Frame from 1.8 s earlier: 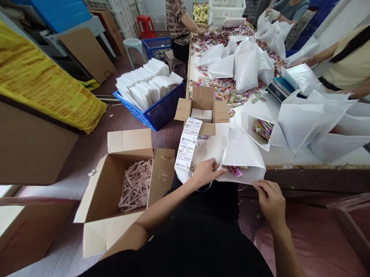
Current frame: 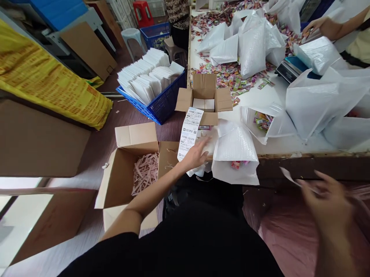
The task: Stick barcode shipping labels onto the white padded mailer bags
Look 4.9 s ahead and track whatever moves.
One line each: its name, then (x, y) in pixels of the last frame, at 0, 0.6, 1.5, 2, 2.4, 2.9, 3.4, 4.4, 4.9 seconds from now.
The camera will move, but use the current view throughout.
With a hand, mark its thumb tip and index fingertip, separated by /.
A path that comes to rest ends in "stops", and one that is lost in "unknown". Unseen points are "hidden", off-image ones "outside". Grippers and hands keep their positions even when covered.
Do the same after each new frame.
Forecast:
long strip of barcode shipping labels: (189, 134) (189, 134) (189, 134) (189, 134) (187, 133) (201, 136) (199, 135) (199, 133) (198, 128)
white padded mailer bag: (234, 151) (232, 147) (232, 148) (231, 147) (231, 147) (231, 147) (231, 147) (227, 147) hidden
barcode shipping label: hidden hidden hidden hidden hidden (200, 145) (200, 154) (218, 152) hidden
thin adhesive backing strip: (295, 180) hidden hidden (207, 178) (121, 192) hidden hidden hidden hidden
left hand: (209, 153)/(214, 144) (207, 154)/(208, 160) (226, 176)/(231, 167) (210, 187)/(211, 179) (152, 165)/(148, 163) (198, 163)/(198, 167) (198, 150)/(207, 150) (197, 157)/(199, 157) (193, 151)/(196, 154)
right hand: (298, 181)/(308, 170) (255, 166)/(254, 173) (226, 164)/(224, 167) (202, 169)/(204, 176) (184, 141)/(192, 133) (206, 153)/(208, 148) (212, 169)/(210, 173) (231, 151)/(248, 143) unknown

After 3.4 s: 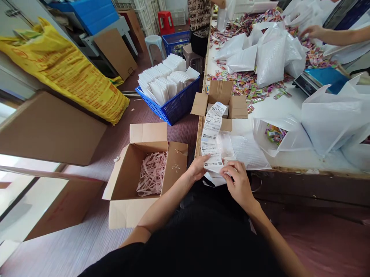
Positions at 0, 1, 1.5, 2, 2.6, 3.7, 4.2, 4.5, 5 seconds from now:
long strip of barcode shipping labels: (212, 138) (211, 137) (211, 132) (212, 130) (212, 133) stops
white padded mailer bag: (280, 136) (280, 136) (280, 136) (271, 145) (258, 157) (253, 164) (252, 157) (251, 158) (248, 152)
barcode shipping label: (213, 158) (229, 157) hidden hidden hidden hidden hidden hidden hidden
thin adhesive backing strip: hidden hidden hidden hidden hidden hidden hidden (260, 196) (225, 194)
left hand: (210, 153)/(218, 154) (209, 160)/(210, 161) (205, 154)/(206, 157) (208, 155)/(207, 154) (229, 157)/(226, 160) (222, 164)/(225, 163) (227, 158)/(220, 166) (230, 155)/(227, 150) (212, 158)/(209, 159)
right hand: (225, 173)/(222, 178) (242, 158)/(260, 152) unknown

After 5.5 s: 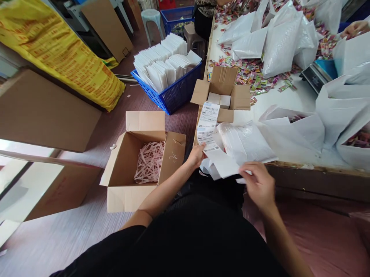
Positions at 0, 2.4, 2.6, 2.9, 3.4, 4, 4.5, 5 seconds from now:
long strip of barcode shipping labels: (208, 129) (197, 117) (197, 117) (198, 116) (201, 113) stops
white padded mailer bag: (295, 131) (295, 131) (285, 135) (270, 142) (266, 151) (256, 154) (259, 150) (251, 153)
thin adhesive backing strip: (242, 179) (155, 140) hidden hidden hidden hidden hidden hidden
thin adhesive backing strip: hidden hidden hidden hidden hidden (228, 177) (251, 208) hidden
left hand: (207, 142)/(211, 144) (156, 148)/(157, 149) (146, 154)/(137, 151) (199, 152)/(193, 156) (237, 153)/(235, 159) (230, 156)/(226, 161) (256, 191)/(256, 182) (194, 144)/(207, 131)
right hand: (245, 170)/(242, 173) (248, 120)/(253, 115) unknown

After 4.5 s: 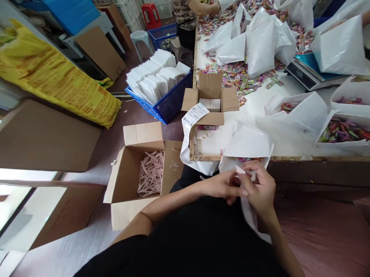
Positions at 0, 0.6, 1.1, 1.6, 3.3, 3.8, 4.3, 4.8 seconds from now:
long strip of barcode shipping labels: (191, 120) (191, 120) (191, 120) (191, 120) (196, 131) (197, 135) (199, 132) (198, 131)
white padded mailer bag: (247, 149) (245, 152) (245, 149) (240, 147) (225, 142) (230, 143) (242, 145) hidden
left hand: (249, 190)/(251, 181) (189, 151)/(200, 136) (220, 155)/(215, 161) (210, 141)/(209, 137) (194, 139)/(197, 144) (194, 141)/(199, 145) (197, 141)/(200, 144) (197, 142)/(199, 144)
right hand: (247, 172)/(247, 173) (255, 172)/(256, 156) (275, 174)/(274, 177) (259, 166)/(259, 166) (228, 131)/(231, 129) (237, 142)/(247, 132) (274, 139)/(273, 144) (345, 153)/(335, 143)

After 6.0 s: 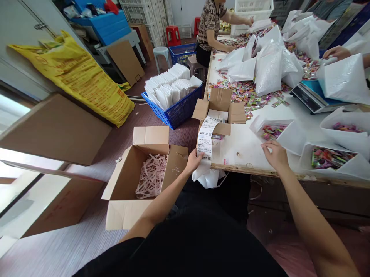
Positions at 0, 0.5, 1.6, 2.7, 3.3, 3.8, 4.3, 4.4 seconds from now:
white padded mailer bag: (279, 135) (255, 161) (249, 163) (242, 162) (244, 157) stops
thin adhesive backing strip: hidden hidden outside (266, 211) hidden hidden hidden hidden
left hand: (204, 153)/(203, 150) (233, 164)/(232, 162) (226, 161)/(235, 156) (218, 161)/(214, 163) (242, 187)/(250, 176) unknown
right hand: (263, 146)/(261, 149) (259, 191)/(258, 194) (301, 200)/(314, 188) (265, 184)/(266, 189) (248, 177)/(238, 175) (211, 159)/(214, 158) (208, 142)/(214, 137) (213, 145)/(216, 139)

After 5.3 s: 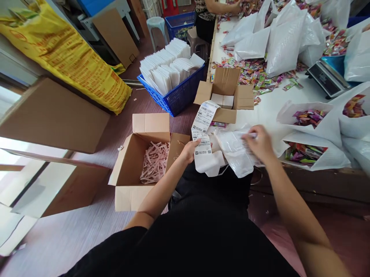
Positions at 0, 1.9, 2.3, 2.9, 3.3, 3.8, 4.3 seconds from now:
long strip of barcode shipping labels: (202, 132) (209, 127) stops
white padded mailer bag: (310, 154) (262, 153) (250, 153) (245, 153) (247, 151) (249, 150) (252, 148)
thin adhesive backing strip: hidden (235, 150) (221, 166) (237, 180) (248, 190) (261, 202) (217, 193)
left hand: (201, 139)/(208, 140) (224, 149)/(227, 151) (227, 152)/(225, 158) (217, 155)/(223, 144) (221, 158)/(222, 162) (234, 147)/(230, 151) (215, 158)/(208, 144)
right hand: (248, 133)/(251, 134) (236, 152)/(234, 151) (225, 169)/(222, 174) (282, 179)/(288, 166) (268, 174)/(266, 178) (264, 172)/(266, 181) (223, 165)/(219, 174)

